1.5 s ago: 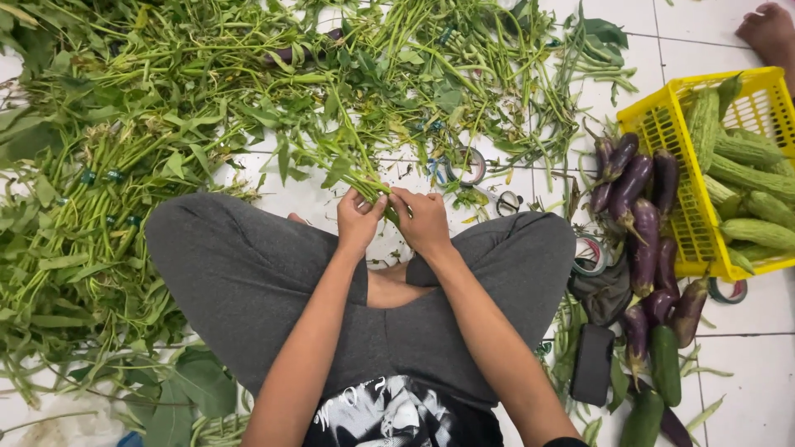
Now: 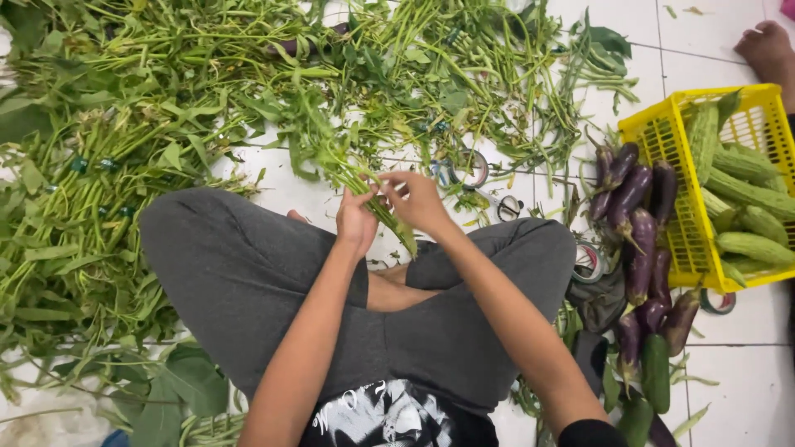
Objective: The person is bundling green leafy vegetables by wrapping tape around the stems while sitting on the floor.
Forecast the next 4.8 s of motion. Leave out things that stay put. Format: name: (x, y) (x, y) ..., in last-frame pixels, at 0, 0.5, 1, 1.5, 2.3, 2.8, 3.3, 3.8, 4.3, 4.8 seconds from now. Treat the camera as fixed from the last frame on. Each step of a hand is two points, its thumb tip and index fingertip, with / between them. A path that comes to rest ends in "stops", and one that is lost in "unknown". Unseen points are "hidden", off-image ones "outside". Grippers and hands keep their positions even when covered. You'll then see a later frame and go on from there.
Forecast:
bunch of leafy green stems: (348, 176) (323, 176) (329, 179) (327, 177) (324, 198) (324, 199) (320, 200) (331, 170) (349, 168) (368, 162)
left hand: (369, 192)/(363, 179) (333, 178)/(344, 178) (324, 172)/(341, 177) (324, 168)/(340, 191) (304, 172)/(321, 193) (316, 174)/(331, 200) (318, 176)/(335, 205) (339, 186)/(358, 183) (356, 181)/(373, 184) (280, 133)/(220, 111)
right hand: (387, 187)/(381, 179) (384, 216)/(382, 192) (398, 213)/(395, 207) (390, 232)/(384, 208) (415, 209)/(405, 206) (415, 208)/(399, 204) (392, 207)/(377, 214) (384, 234)/(384, 234) (391, 226)/(390, 236) (426, 197)/(435, 200)

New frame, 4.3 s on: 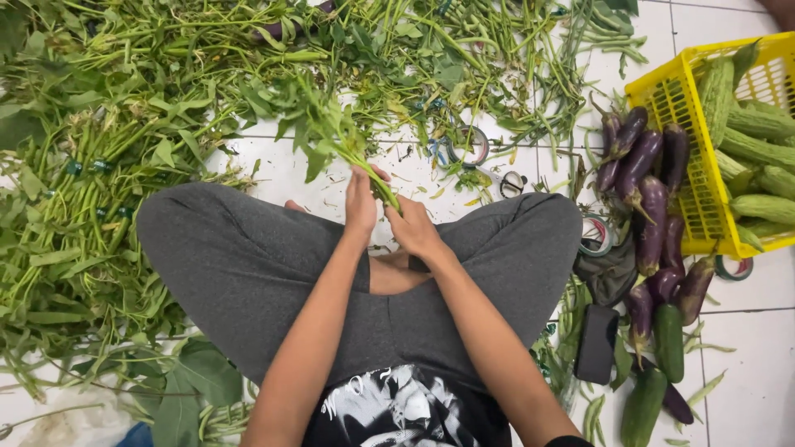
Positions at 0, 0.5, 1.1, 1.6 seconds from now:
bunch of leafy green stems: (345, 151) (365, 144) (351, 178) (334, 110)
left hand: (353, 164)/(372, 167) (271, 119)/(206, 100) (389, 189)/(381, 189) (357, 108)/(352, 128)
right hand: (392, 210)/(392, 220) (427, 178)/(437, 179) (444, 165)/(441, 138) (473, 156)/(469, 131)

